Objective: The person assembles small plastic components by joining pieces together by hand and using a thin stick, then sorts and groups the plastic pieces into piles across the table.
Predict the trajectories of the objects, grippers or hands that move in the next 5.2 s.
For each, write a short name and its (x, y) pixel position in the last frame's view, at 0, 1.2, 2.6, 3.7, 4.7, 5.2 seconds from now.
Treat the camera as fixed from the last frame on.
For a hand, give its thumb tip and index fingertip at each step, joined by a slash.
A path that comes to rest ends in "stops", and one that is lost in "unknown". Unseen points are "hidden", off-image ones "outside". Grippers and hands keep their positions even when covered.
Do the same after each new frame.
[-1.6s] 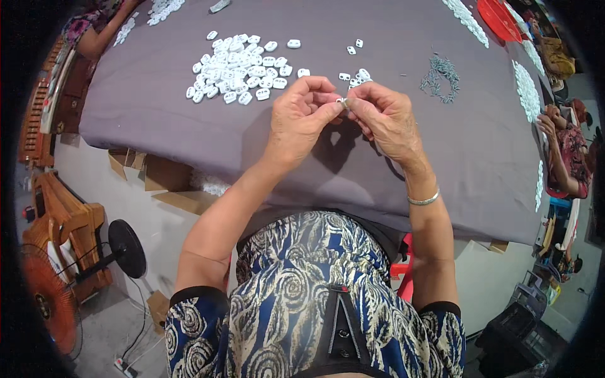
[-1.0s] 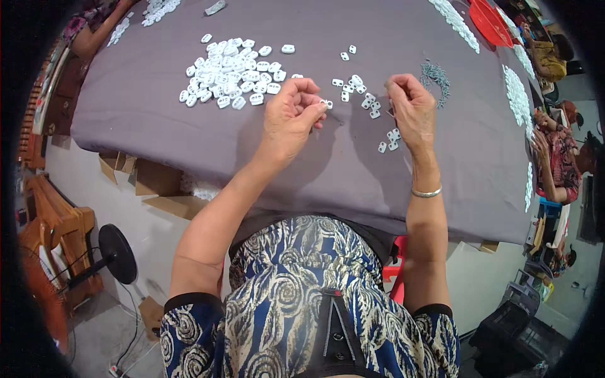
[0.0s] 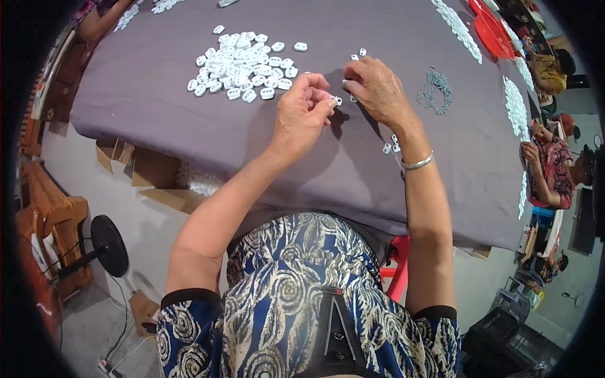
small white two-hole plastic insert: (337, 100) (337, 104) (347, 110) (340, 113) stops
tiny metal spring: hidden (398, 84) (346, 103) (340, 107) (346, 105) (344, 104)
left hand: (335, 100)/(328, 86) (335, 105)/(330, 89) (344, 112)/(340, 96) (340, 111)/(334, 101) stops
right hand: (351, 81)/(352, 76) (397, 84)/(401, 82) (351, 99)/(348, 103) (346, 103)/(347, 107) (393, 83)/(392, 82) (365, 84)/(368, 81)

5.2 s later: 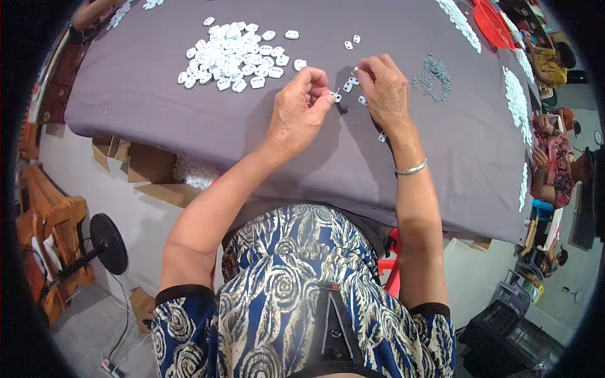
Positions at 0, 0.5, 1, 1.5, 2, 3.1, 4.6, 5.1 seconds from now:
white oval plastic shell: (356, 72) (354, 84) (351, 88) (353, 84) (345, 91) (335, 95) hidden (335, 96)
left hand: (331, 96)/(326, 84) (333, 99)/(328, 86) (334, 99)/(329, 86) (336, 102)/(333, 87) (337, 103)/(335, 89) (335, 99)/(330, 83) (331, 98)/(332, 84) (332, 86)/(339, 74)
right hand: (360, 72)/(363, 68) (356, 88)/(362, 80) (356, 88)/(361, 86) (356, 84)/(355, 85) (350, 90)/(348, 88) (344, 95)/(340, 93) (324, 110)/(338, 99) (318, 106)/(334, 101)

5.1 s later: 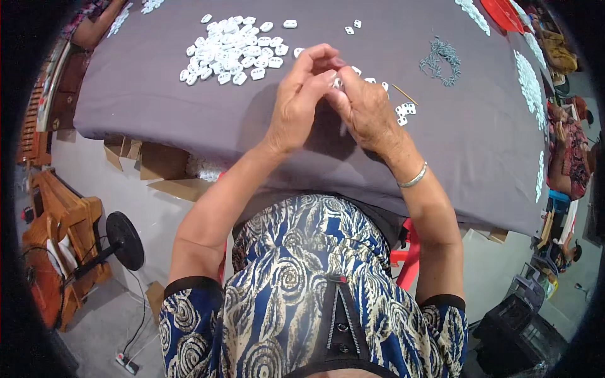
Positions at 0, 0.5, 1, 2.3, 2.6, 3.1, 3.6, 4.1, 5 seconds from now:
left hand: (332, 72)/(340, 60) (308, 63)/(335, 71) (322, 65)/(327, 69) (287, 54)/(282, 46) (293, 60)/(293, 49) (290, 89)/(289, 80) (303, 103)/(300, 92) (299, 108)/(293, 94) (298, 100)/(295, 90)
right hand: (321, 94)/(338, 88) (310, 103)/(318, 90) (317, 86)/(334, 86) (372, 92)/(375, 86) (360, 30)/(368, 20) (379, 90)/(382, 86) outside unknown

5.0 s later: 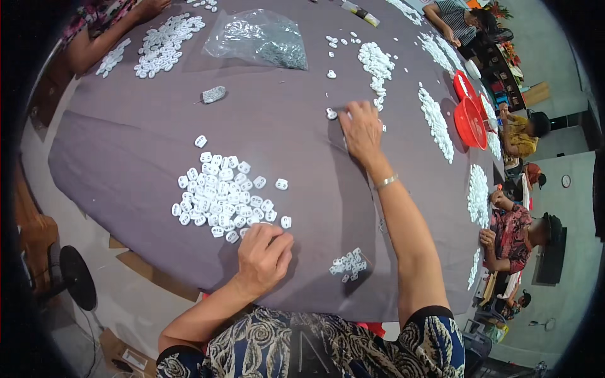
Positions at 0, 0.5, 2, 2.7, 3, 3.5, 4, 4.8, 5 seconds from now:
bunch of white plastic shells: (359, 121) (353, 212) (357, 219) stops
bunch of white plastic shells: (376, 62) (376, 62) (376, 62) (376, 62) (376, 62) (371, 70) (367, 109) (368, 122) (368, 122)
left hand: (286, 243)/(287, 239) (284, 249)/(286, 245) (292, 236)/(296, 236) (346, 210)/(350, 183) (345, 219)/(345, 194) (343, 226)/(345, 205) (340, 227)/(342, 205) stops
right hand: (344, 119)/(348, 113) (360, 132)/(361, 128) (335, 221)/(331, 209) (380, 100)/(382, 95) (387, 66)/(389, 65) (360, 47)/(366, 43) (362, 86)/(366, 83) (372, 52)/(369, 50) (367, 68)/(364, 64)

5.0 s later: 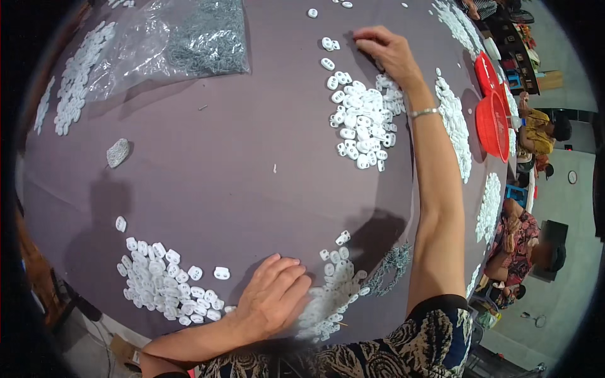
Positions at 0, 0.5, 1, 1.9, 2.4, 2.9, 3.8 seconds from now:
bunch of white plastic shells: (363, 121) (363, 121) (363, 121) (363, 121) (336, 193) (335, 272) (337, 278)
left hand: (306, 300)/(309, 281) (307, 300)/(308, 281) (309, 300)/(309, 282) (305, 288)/(308, 275) (303, 286)/(305, 272) (292, 272)/(292, 263) (265, 251)/(268, 235)
right hand: (361, 45)/(357, 39) (360, 2)/outside (293, 33)/(297, 26) (404, 65)/(400, 61) (332, 172)/(330, 164) (345, 176)/(337, 165) (284, 268)/(277, 257)

